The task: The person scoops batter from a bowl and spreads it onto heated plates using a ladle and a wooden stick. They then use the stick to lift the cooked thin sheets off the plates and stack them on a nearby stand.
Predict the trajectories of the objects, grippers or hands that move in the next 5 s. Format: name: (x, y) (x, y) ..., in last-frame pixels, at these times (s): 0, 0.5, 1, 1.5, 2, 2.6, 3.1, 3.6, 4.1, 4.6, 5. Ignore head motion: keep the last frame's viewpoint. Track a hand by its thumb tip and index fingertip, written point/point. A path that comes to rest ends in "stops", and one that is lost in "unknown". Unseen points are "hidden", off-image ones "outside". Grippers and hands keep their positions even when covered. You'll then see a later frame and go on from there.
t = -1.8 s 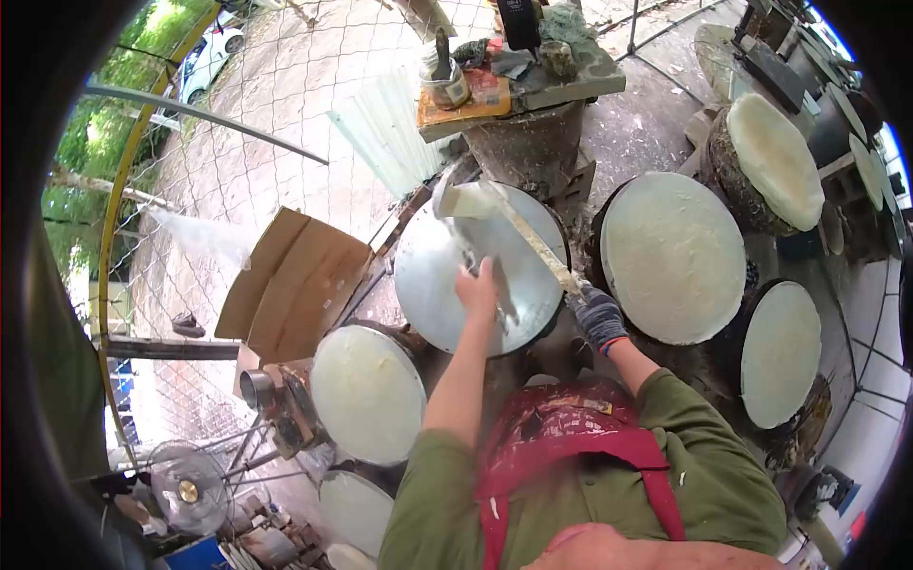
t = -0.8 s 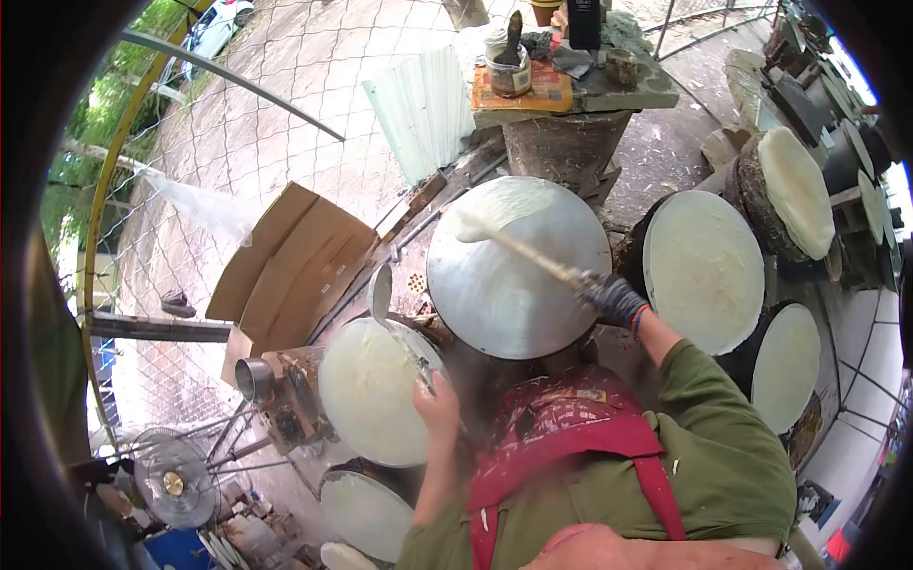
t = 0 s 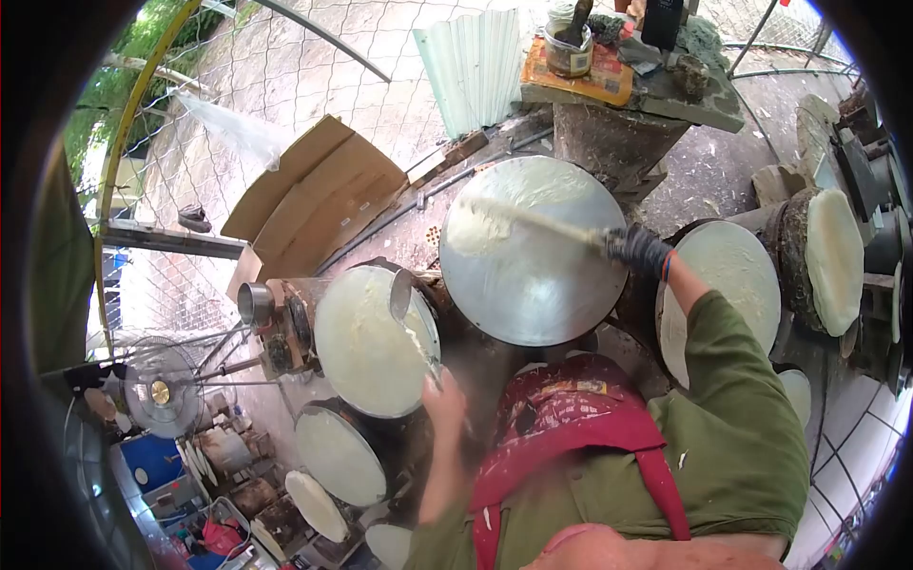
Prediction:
metal ladle: (417, 339) (419, 335) (447, 325) (475, 373) (374, 413) (403, 435) (448, 444) (461, 428) (437, 456) (439, 432) (453, 434)
long flat wooden stick: (568, 231) (548, 238) (553, 265) (560, 342) (549, 338) (540, 348) (615, 316) (606, 244) (586, 250) (607, 312) (602, 301)
left hand: (448, 373)/(451, 376) (442, 365)/(440, 367) (459, 368)/(448, 371) (467, 422)/(461, 416) (394, 450)/(397, 445) (431, 464)/(436, 463) (476, 469)/(481, 467) (486, 457)/(491, 457) (467, 478)/(470, 478) (462, 457)/(469, 454) (478, 458)/(483, 456)
right hand: (602, 250)/(600, 245) (588, 248)/(587, 244) (598, 272)/(591, 268) (566, 376)/(551, 366) (541, 352)/(541, 355) (565, 372)/(574, 363) (626, 337)/(630, 333) (623, 268)/(631, 266) (603, 299)/(613, 273) (614, 337)/(614, 332) (614, 318)/(613, 307)

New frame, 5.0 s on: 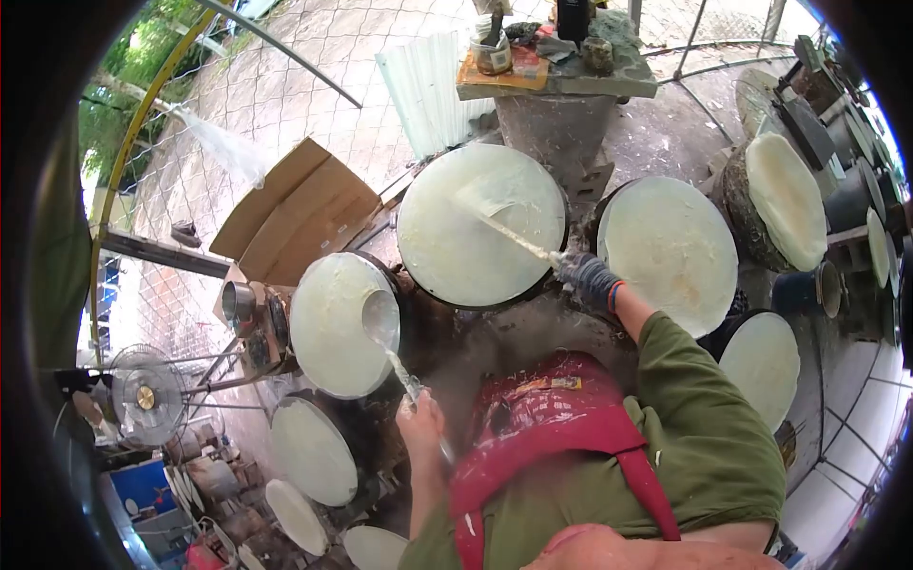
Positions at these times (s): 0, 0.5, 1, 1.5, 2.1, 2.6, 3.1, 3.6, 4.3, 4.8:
metal ladle: (398, 365) (402, 336) (402, 293) (424, 275) (409, 264) (428, 280) (500, 311) (571, 267) (737, 383) (734, 406)
long flat wooden stick: (542, 254) (539, 236) (518, 306) (542, 297) (537, 301) (562, 313) (647, 231) (874, 247) (767, 406) (816, 375)
thin round cooked sheet: (668, 254) (668, 254) (668, 254) (668, 254) (668, 254) (668, 254) (691, 266) (845, 302) (786, 402) (761, 387)
thin round cooked sheet: (760, 368) (760, 368) (760, 368) (760, 368) (760, 368) (760, 368) (760, 368) (760, 368) (751, 375) (745, 381)
left hand: (424, 392)/(429, 391) (425, 362)/(430, 367) (413, 310)/(420, 312) (436, 289)/(438, 295) (398, 285)/(411, 288) (406, 310)/(426, 312) (472, 349)/(495, 349) (547, 287)/(564, 296) (715, 417)/(724, 419) (712, 445)/(723, 442)
right hand: (555, 267)/(555, 260) (564, 255)/(561, 247) (553, 332)/(552, 310) (539, 331)/(547, 318) (528, 321)/(525, 325) (572, 343)/(591, 319) (668, 260)/(666, 252) (871, 320)/(880, 299) (768, 426)/(776, 412) (802, 401)/(811, 392)

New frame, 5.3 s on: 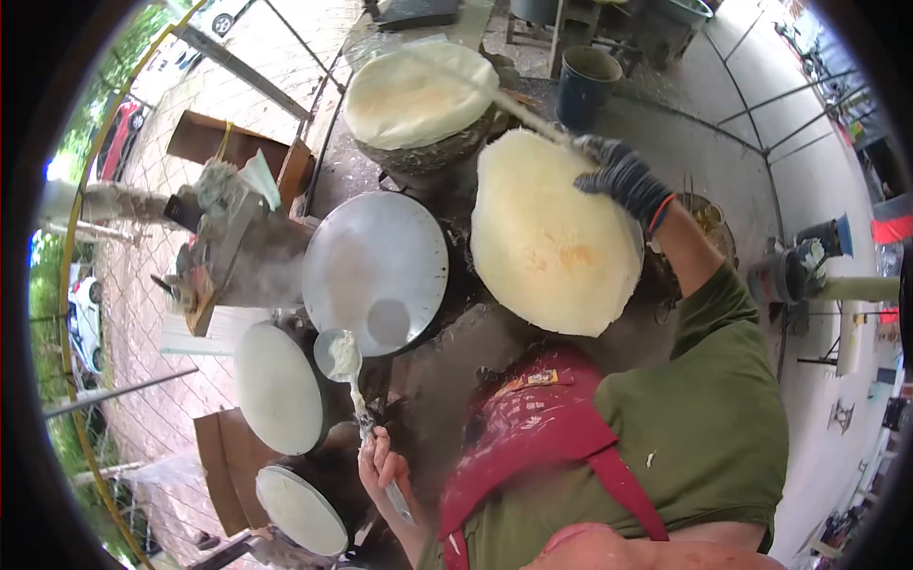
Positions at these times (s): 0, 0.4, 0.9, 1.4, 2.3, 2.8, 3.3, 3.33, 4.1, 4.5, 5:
metal ladle: (358, 403) (334, 462) (428, 537) outside (627, 559) (663, 555) outside outside (638, 476) (625, 231) (517, 164)
long flat wooden stick: (535, 123) outside (379, 143) (330, 246) (593, 545) (661, 523) outside outside (676, 308) (652, 213) (613, 243)
thin round cooked sheet: (553, 235) (491, 61) (419, 93) stops
thin round cooked sheet: (553, 238) (485, 65) hidden hidden hidden hidden hidden hidden hidden hidden hidden
left hand: (363, 444)/(377, 433) (351, 488)/(357, 475) (454, 554)/(453, 542) outside (634, 556)/(641, 550) (672, 552)/(670, 548) outside outside (642, 493)/(658, 484) (639, 248)/(639, 258) (542, 224)/(521, 206)
right hand: (578, 175)/(573, 146) outside (400, 120)/(387, 116) (408, 247)/(396, 241) (618, 533)/(604, 531) (677, 505)/(667, 501) (665, 552)/(651, 562) (659, 549)/(644, 558) (707, 340)/(701, 324) (681, 262)/(677, 247) (627, 265)/(624, 261)

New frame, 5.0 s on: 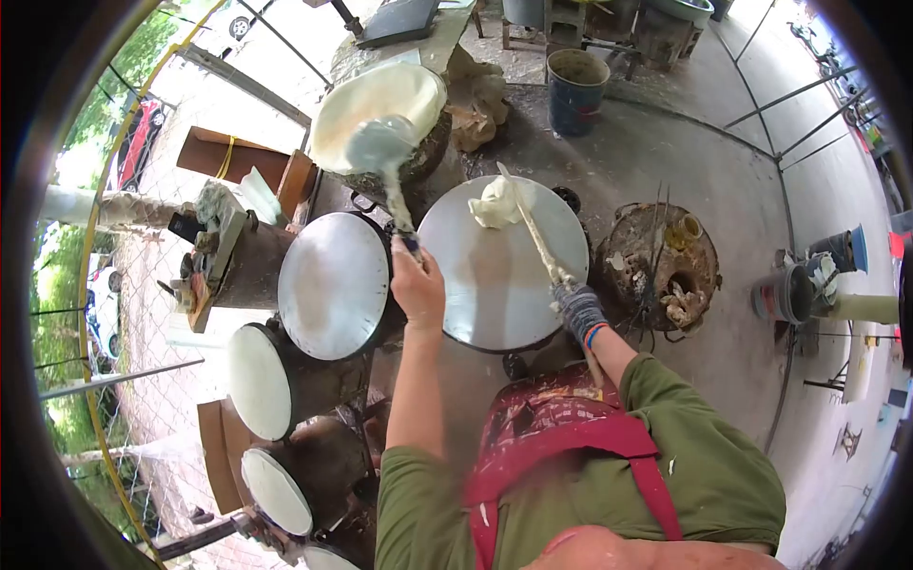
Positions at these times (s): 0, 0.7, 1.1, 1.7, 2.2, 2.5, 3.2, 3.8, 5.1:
metal ladle: (395, 197) (390, 329) (400, 347) (414, 361) (414, 368) (413, 316) (496, 367) (402, 448) (499, 412)
long flat wooden stick: (548, 261) (544, 254) (548, 239) (538, 262) (533, 221) (550, 237) (569, 306) (537, 336) (541, 202)
left hand: (424, 251)/(399, 236) (421, 365)/(425, 367) (438, 379)/(442, 380) (452, 382)/(457, 387) (445, 392)/(448, 397) (438, 347)/(435, 354) (504, 408)/(500, 409) (439, 472)/(440, 468) (536, 427)/(540, 426)
right hand: (561, 284)/(561, 279) (566, 274)/(566, 262) (572, 249)/(568, 241) (568, 260)/(557, 252) (559, 224)/(548, 217) (572, 231)/(560, 226) (584, 325)/(572, 331) (534, 352)/(532, 358) (555, 211)/(559, 205)

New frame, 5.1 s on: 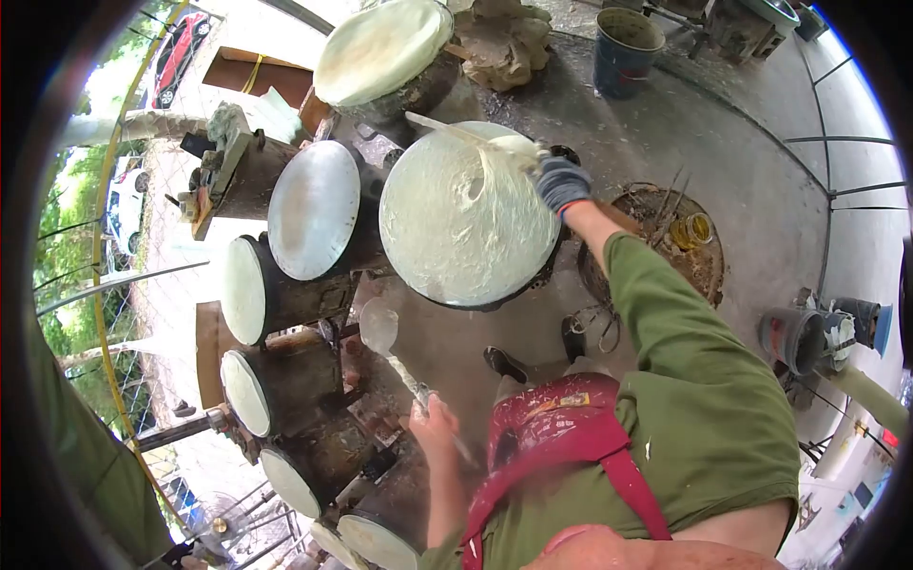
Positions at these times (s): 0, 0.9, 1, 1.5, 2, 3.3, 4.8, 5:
metal ladle: (401, 370) (455, 207) (456, 233) (426, 283) (349, 498) outside (361, 553) outside
long flat wooden stick: (516, 161) (568, 252) (535, 284) (545, 272) (491, 319) outside (336, 525) (347, 527)
thin round cooked sheet: (378, 543) (378, 543) (378, 543) (378, 543) (378, 543) outside (339, 547) (339, 547)
left hand: (433, 397)/(439, 397) (463, 219)/(464, 232) (467, 246)/(470, 256) (414, 312)/(421, 310) (364, 509)/(372, 509) outside (372, 553)/(373, 558) outside
right hand: (529, 174)/(539, 167) (583, 287)/(581, 288) (542, 302)/(540, 304) (555, 276)/(548, 278) (543, 339)/(536, 325) outside (337, 517)/(331, 513) (350, 520)/(347, 516)

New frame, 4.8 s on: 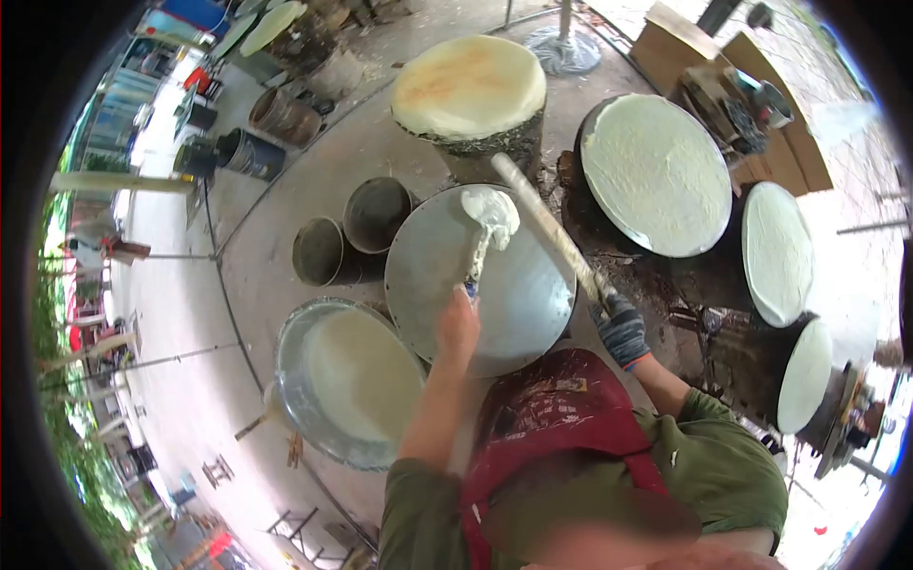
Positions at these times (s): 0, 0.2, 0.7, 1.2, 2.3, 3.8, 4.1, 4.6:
metal ladle: (479, 254) (410, 249) (382, 338) (371, 377) (392, 406) (349, 469) (363, 477) (397, 483)
long flat wooden stick: (568, 249) (554, 278) (512, 322) (532, 270) (494, 245) (520, 364) (526, 352) (573, 307)
left hand: (478, 300)/(460, 287) (423, 300)/(407, 295) (402, 384)/(401, 380) (401, 411)/(403, 412) (421, 426)/(418, 427) (377, 491)/(378, 486) (393, 495)/(396, 491) (431, 493)/(433, 494)
right hand: (594, 308)/(603, 287) (573, 333)/(580, 317) (513, 336)/(519, 328) (551, 294)/(551, 293) (528, 260)/(529, 257) (513, 377)/(519, 370) (540, 379)/(545, 368) (588, 320)/(590, 314)

